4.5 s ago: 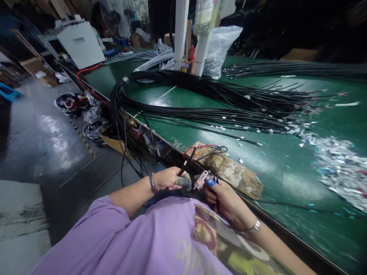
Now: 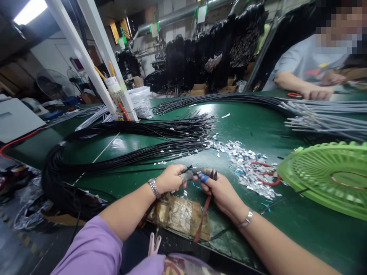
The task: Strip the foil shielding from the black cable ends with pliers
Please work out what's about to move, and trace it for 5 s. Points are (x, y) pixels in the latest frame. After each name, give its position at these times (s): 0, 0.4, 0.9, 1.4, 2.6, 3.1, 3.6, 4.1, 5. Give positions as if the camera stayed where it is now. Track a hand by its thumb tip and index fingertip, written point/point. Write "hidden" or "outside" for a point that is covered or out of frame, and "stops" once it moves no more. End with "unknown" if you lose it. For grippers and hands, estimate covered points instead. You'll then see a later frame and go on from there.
black cable: (188, 170) (185, 170) (189, 174) (187, 174) (189, 176) (189, 177) (177, 164) (182, 169) (188, 182)
small black cutting pliers with red strap: (213, 178) (212, 179) (211, 179) (211, 179) (202, 188) (200, 188) (207, 179) (212, 178) (206, 180)
left hand: (194, 175)/(190, 180) (190, 175)/(186, 178) (184, 179)/(185, 179) (187, 178)/(183, 180) (179, 180)/(183, 179) (180, 181)/(183, 180) (194, 165)/(184, 172) (190, 174)/(182, 178) (188, 188)/(184, 189)
right hand: (196, 172)/(197, 178) (192, 177)/(195, 174) (192, 177)/(197, 179) (194, 175)/(196, 178) (193, 177)/(187, 177) (193, 179)/(193, 184) (193, 179)/(193, 175) (204, 177)/(196, 171) (200, 181)/(198, 180)

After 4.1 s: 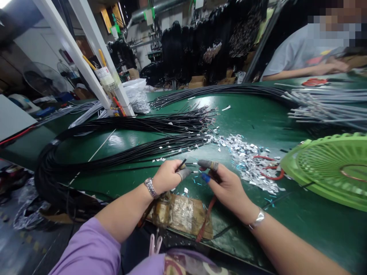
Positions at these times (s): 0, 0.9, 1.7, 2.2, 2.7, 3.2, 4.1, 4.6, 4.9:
black cable: (181, 166) (188, 179) (189, 172) (187, 169) (186, 166) (188, 177) stops
left hand: (190, 171)/(182, 175) (188, 185)/(184, 186) (181, 177)/(185, 175) (191, 175)/(187, 177) (198, 174)/(187, 176) (195, 188)/(185, 187) (191, 180)/(185, 181) (191, 181)/(184, 183) (190, 183)/(184, 184)
right hand: (205, 174)/(197, 167) (201, 177)/(199, 177) (192, 175)/(195, 176) (195, 174)/(198, 175) (195, 172)/(197, 175) (197, 189)/(200, 187) (198, 177)/(200, 172) (196, 179)/(200, 176) (197, 179)/(200, 177)

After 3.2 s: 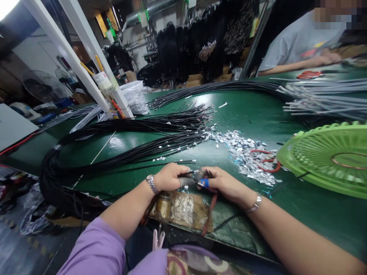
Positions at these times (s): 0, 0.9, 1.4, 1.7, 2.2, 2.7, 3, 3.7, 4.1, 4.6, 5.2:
black cable: (188, 174) (187, 171) (188, 172) (189, 173) (188, 173) (189, 174) (189, 177) (186, 167) (188, 168) (177, 156) (182, 161)
small black cutting pliers with red strap: (208, 175) (213, 173) (212, 174) (211, 174) (213, 169) (210, 173) (208, 173) (210, 175) (210, 172) (204, 169) (204, 167)
left hand: (195, 185)/(185, 184) (191, 177)/(185, 179) (191, 178)/(184, 180) (191, 180)/(184, 182) (190, 179)/(184, 180) (191, 181)/(185, 183) (193, 185)/(186, 185) (196, 174)/(189, 176) (185, 169)/(186, 168) (191, 159)/(184, 166) (196, 162)/(188, 171)
right hand: (197, 185)/(200, 184) (197, 174)/(199, 169) (195, 176)/(199, 172) (196, 176)/(199, 174) (196, 173)/(202, 172) (193, 177)/(199, 174) (192, 178)/(199, 175) (196, 173)/(196, 178) (195, 169)/(198, 176) (201, 170)/(197, 165) (203, 169)/(198, 170)

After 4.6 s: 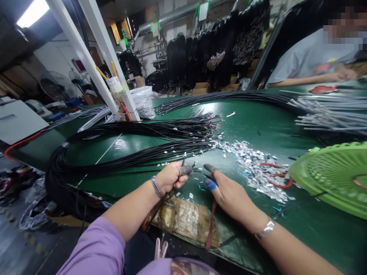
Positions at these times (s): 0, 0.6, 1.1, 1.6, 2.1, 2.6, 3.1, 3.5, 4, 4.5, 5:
black cable: (183, 163) (188, 167) (186, 165) (188, 169) (188, 169) (190, 170) (192, 171) (187, 165) (186, 164) (188, 168) (188, 168)
left hand: (198, 166)/(190, 174) (203, 170)/(194, 178) (202, 168)/(191, 175) (204, 175)/(192, 176) (196, 175)/(190, 175) (205, 176)/(195, 181) (206, 178)/(195, 181) (201, 169)/(192, 174) (199, 170)/(193, 176) (201, 174)/(193, 178) (203, 176)/(194, 179)
right hand: (207, 178)/(203, 173) (210, 178)/(204, 178) (206, 175)/(209, 182) (209, 177)/(206, 179) (210, 178)/(207, 181) (202, 175)/(201, 174) (203, 180)/(206, 181) (204, 176)/(205, 181) (211, 177)/(205, 175) (216, 177)/(209, 181) (215, 177)/(208, 182)

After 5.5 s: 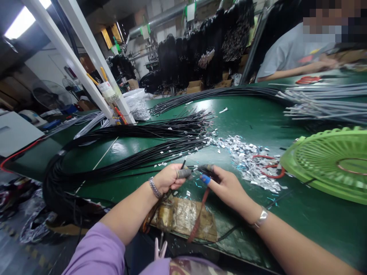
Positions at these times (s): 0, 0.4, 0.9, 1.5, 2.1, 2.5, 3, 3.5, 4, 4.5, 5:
small black cutting pliers with red strap: (210, 174) (206, 174) (201, 173) (201, 183) (200, 182) (201, 181) (198, 177) (209, 179) (210, 176) (212, 178) (208, 177)
left hand: (196, 173)/(188, 177) (199, 175)/(192, 183) (192, 169)/(185, 171) (181, 178)/(185, 173) (182, 177)/(185, 173) (194, 171)/(184, 177) (193, 172)/(186, 176) (200, 177)/(189, 182) (194, 178)/(187, 182) (193, 179)/(187, 181) (194, 172)/(184, 177)
right hand: (201, 175)/(199, 176) (194, 176)/(197, 181) (197, 176)/(193, 180) (192, 178)/(193, 181) (192, 179)/(194, 183) (191, 181)/(196, 185) (195, 180)/(194, 186) (206, 181)/(202, 182) (197, 175)/(202, 180) (198, 177)/(200, 172) (198, 181)/(199, 177)

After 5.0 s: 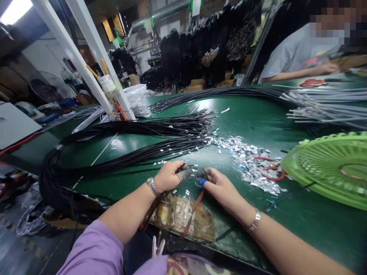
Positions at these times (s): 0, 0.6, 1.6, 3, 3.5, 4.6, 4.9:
black cable: (182, 167) (189, 174) (182, 165) (188, 175) (183, 168) (185, 172) (186, 173)
left hand: (194, 172)/(184, 176) (188, 179)/(189, 179) (197, 166)/(187, 173) (196, 181)/(187, 183) (198, 175)/(189, 178) (200, 184)/(188, 184) (202, 185)/(188, 184)

